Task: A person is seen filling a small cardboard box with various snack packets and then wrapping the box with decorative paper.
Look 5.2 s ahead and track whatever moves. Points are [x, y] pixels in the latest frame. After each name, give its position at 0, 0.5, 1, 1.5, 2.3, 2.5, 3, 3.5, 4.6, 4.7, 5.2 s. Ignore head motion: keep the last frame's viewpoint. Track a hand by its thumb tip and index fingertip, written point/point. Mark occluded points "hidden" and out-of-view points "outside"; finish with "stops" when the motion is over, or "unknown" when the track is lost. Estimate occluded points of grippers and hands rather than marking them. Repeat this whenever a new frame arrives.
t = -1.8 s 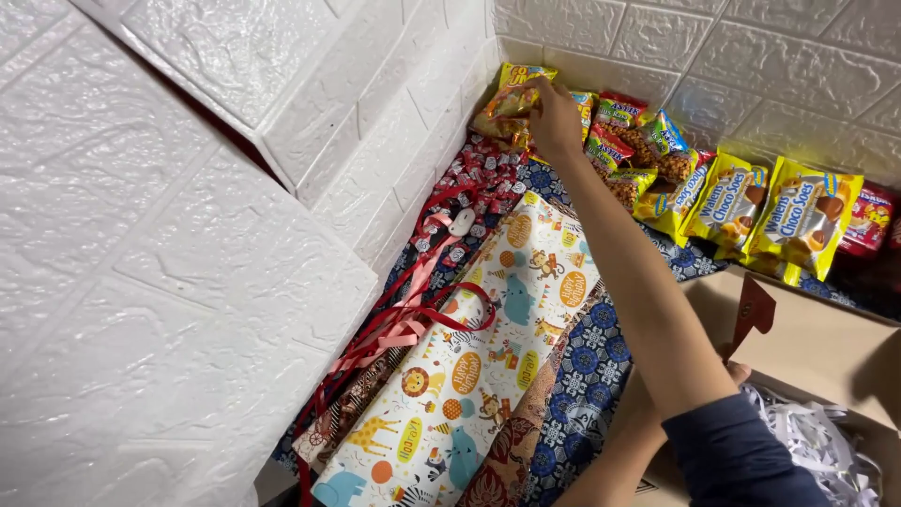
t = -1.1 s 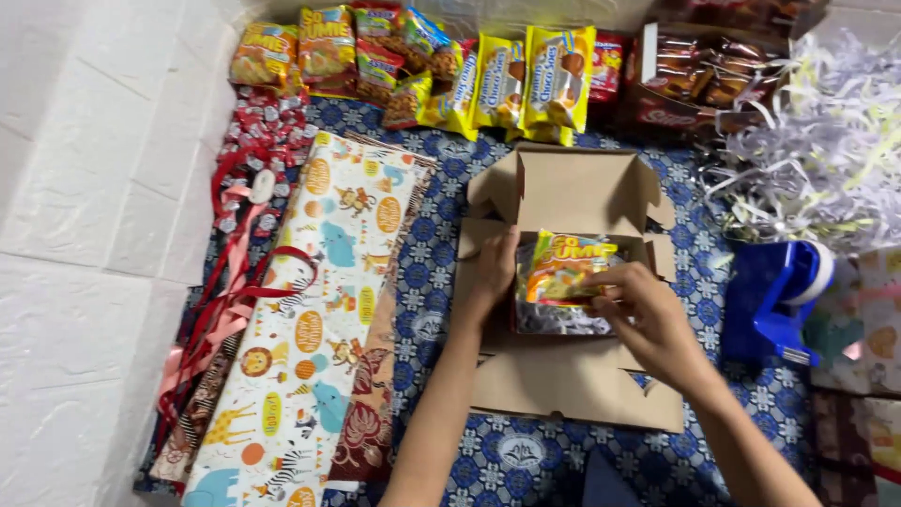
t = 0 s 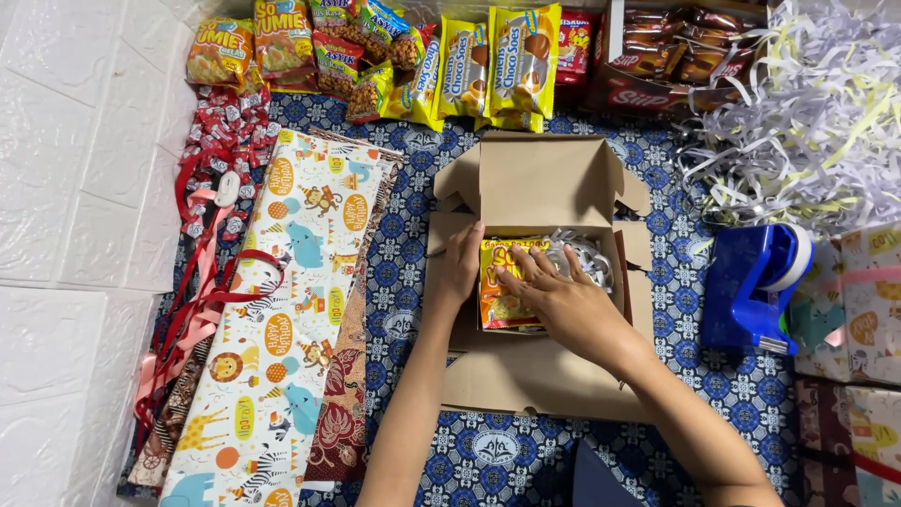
green-yellow Asyik snack packet: [369, 93] [369, 93] [369, 93] [369, 93] [368, 78] [463, 113] [603, 244] [562, 263] [707, 462] [719, 479] [584, 261]
left hand: [482, 231]/[488, 223] [489, 223]/[493, 216] [486, 228]/[493, 226] [489, 235]/[491, 250] [487, 227]/[477, 254] [485, 231]/[475, 256] [486, 229]/[483, 229] [481, 229]/[477, 236] [477, 238]/[474, 245] [483, 242]/[481, 225] [486, 238]/[484, 230]
right hand: [530, 302]/[497, 273] [525, 291]/[500, 270] [523, 300]/[510, 289] [477, 235]/[463, 222] [369, 65]/[366, 70] [476, 117]/[482, 107] [625, 262]/[623, 236] [578, 275]/[598, 267] unknown

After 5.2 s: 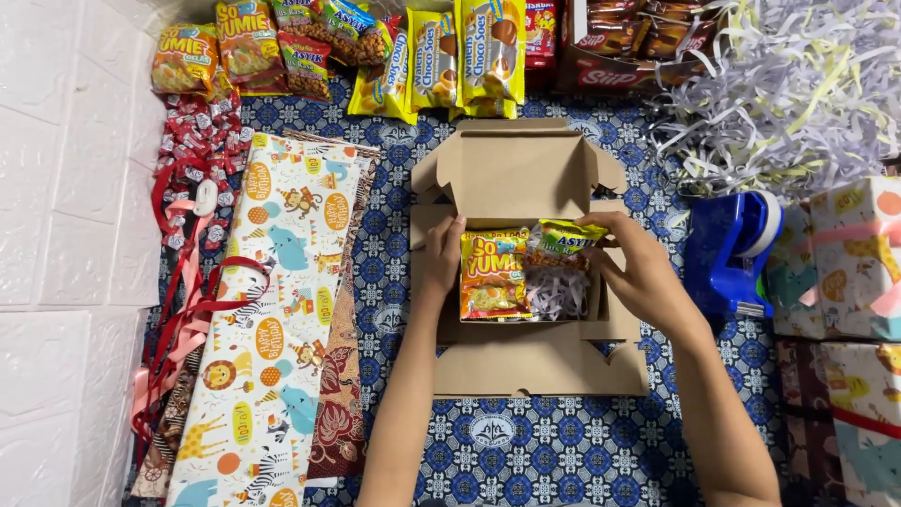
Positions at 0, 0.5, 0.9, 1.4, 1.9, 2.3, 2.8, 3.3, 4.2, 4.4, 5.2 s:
green-yellow Asyik snack packet: [566, 244] [554, 237] [551, 241] [547, 241] [555, 243] [547, 242] [555, 240] stops
brown Siip snack packet: hidden hidden hidden hidden hidden hidden hidden hidden [570, 260] [563, 268] [555, 271]
left hand: [472, 227]/[470, 220] [467, 227]/[466, 220] [464, 223]/[466, 225] [464, 218]/[463, 246] [463, 223]/[466, 227] [464, 224]/[464, 223] [468, 238]/[463, 224] [465, 217]/[460, 243] [467, 223]/[468, 218] [468, 219]/[473, 222] [461, 224]/[463, 218]
right hand: [593, 248]/[589, 216] [562, 257]/[569, 219] [553, 259]/[564, 231] [555, 255]/[564, 227] [560, 253]/[579, 226] [549, 254]/[557, 231] [582, 211]/[584, 200] [600, 36]/[602, 6] [587, 259]/[587, 213] [581, 267]/[581, 234] [566, 273]/[570, 242]

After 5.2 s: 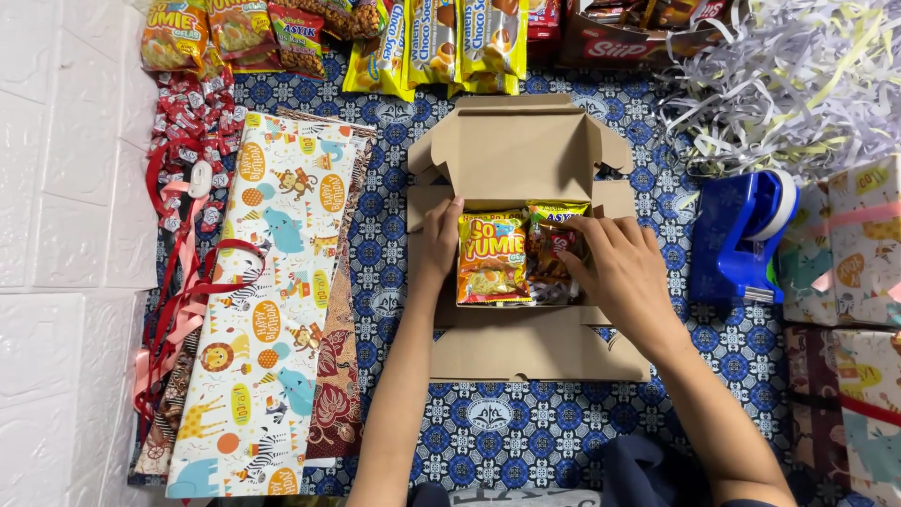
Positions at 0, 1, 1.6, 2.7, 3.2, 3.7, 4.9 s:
red Biskuat biscuit packet: [543, 14] [543, 14] [543, 14] [548, 2] outside [651, 210] [554, 284]
left hand: [461, 206]/[463, 200] [465, 210]/[465, 197] [463, 200]/[467, 219] [469, 203]/[462, 231] [467, 202]/[460, 231] [464, 205]/[460, 219] [464, 210]/[465, 196]
right hand: [566, 256]/[570, 223] [559, 255]/[564, 219] [579, 83]/[581, 50] outside outside [654, 221]/[649, 194] [563, 280]/[567, 242]

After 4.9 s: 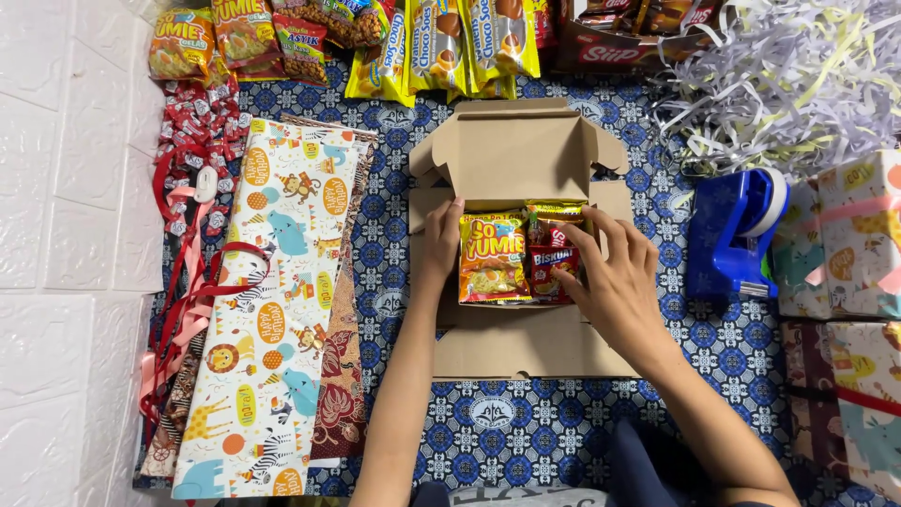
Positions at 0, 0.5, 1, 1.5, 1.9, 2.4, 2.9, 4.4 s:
red Biskuat biscuit packet: [553, 270] [550, 270] [552, 240] [552, 240] [552, 240] [552, 240] [552, 240] hidden
small cardboard box with patterned lid: [525, 253] [523, 251] [523, 239] [528, 218] stops
left hand: [464, 210]/[464, 196] [462, 204]/[464, 191] [437, 171]/[444, 134] [448, 192]/[462, 151] [457, 212]/[464, 163] [452, 209]/[467, 162] [458, 211]/[468, 165] [471, 254]/[464, 213]
right hand: [561, 272]/[565, 235] [556, 266]/[559, 219] [626, 149]/[597, 133] [604, 184]/[595, 142] [601, 216]/[592, 158] [599, 216]/[595, 162] [598, 215]/[595, 163] [586, 244]/[582, 190]

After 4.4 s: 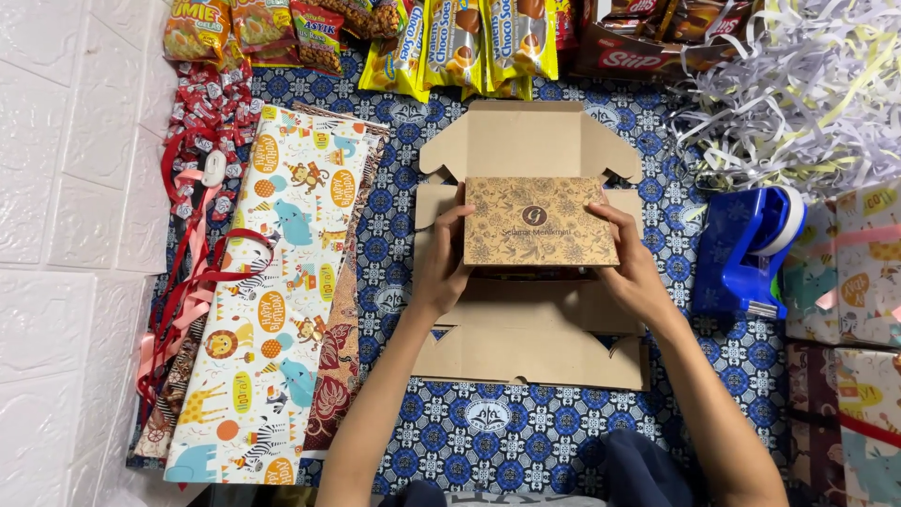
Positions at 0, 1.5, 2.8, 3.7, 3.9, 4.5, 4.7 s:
small cardboard box with patterned lid: [538, 225] [531, 242] [523, 131] stops
animal-print wrapping paper sheet with white back: [272, 296] [272, 296] [272, 297] [69, 229] [159, 238] [565, 256] [603, 268]
left hand: [475, 258]/[471, 215] [478, 293]/[491, 276] [351, 263]/[327, 232] [65, 371]/[73, 357] [152, 380]/[145, 362] [436, 273]/[445, 257] [475, 245]/[483, 235]
right hand: [593, 255]/[593, 200] [576, 295]/[566, 273] [607, 178]/[607, 148] [617, 178]/[617, 154] [558, 221]/[538, 212] [516, 374]/[484, 374] [551, 381]/[522, 375]

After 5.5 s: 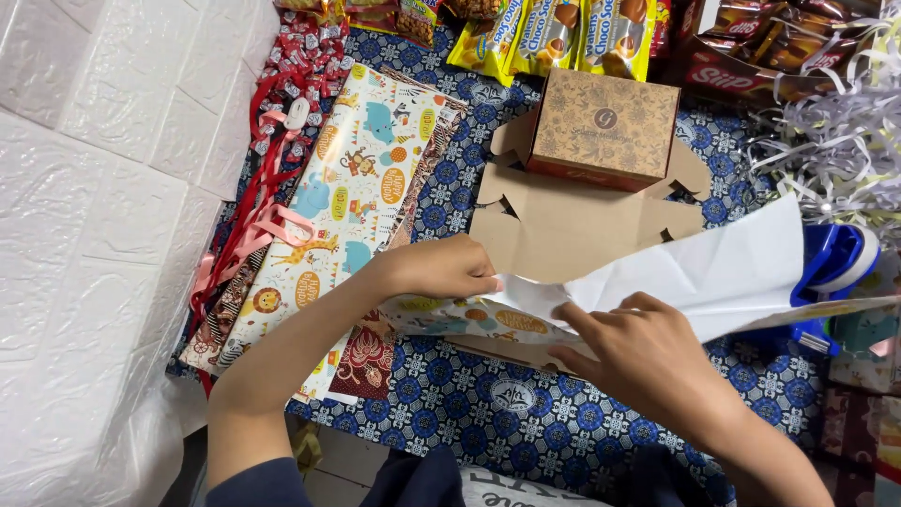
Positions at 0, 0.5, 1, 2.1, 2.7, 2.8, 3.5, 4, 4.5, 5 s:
small cardboard box with patterned lid: [604, 127] [604, 127] [604, 127] [604, 127] [604, 127] [604, 127] [624, 113] [531, 263] [510, 282] [510, 282]
animal-print wrapping paper sheet with white back: [648, 293] [647, 292] [635, 267] [620, 283] [560, 312] [563, 314] [549, 311] [549, 311] [542, 310] [571, 304]
left hand: [500, 286]/[460, 285] [504, 279]/[477, 293] [494, 312]/[494, 306] [420, 310]/[424, 322] [455, 399]/[457, 355] [456, 382]/[461, 330] [553, 134]/[535, 105] [480, 200]/[504, 186] [393, 234]/[395, 215] [378, 259]/[385, 245]
right hand: [551, 354]/[572, 326] [500, 323]/[513, 328] [521, 314]/[521, 318] [900, 408]/[869, 349] [659, 417]/[640, 361] [672, 375]/[654, 332] [659, 184]/[697, 132] [522, 438]/[550, 331] [679, 334]/[689, 311] [744, 268]/[730, 250]

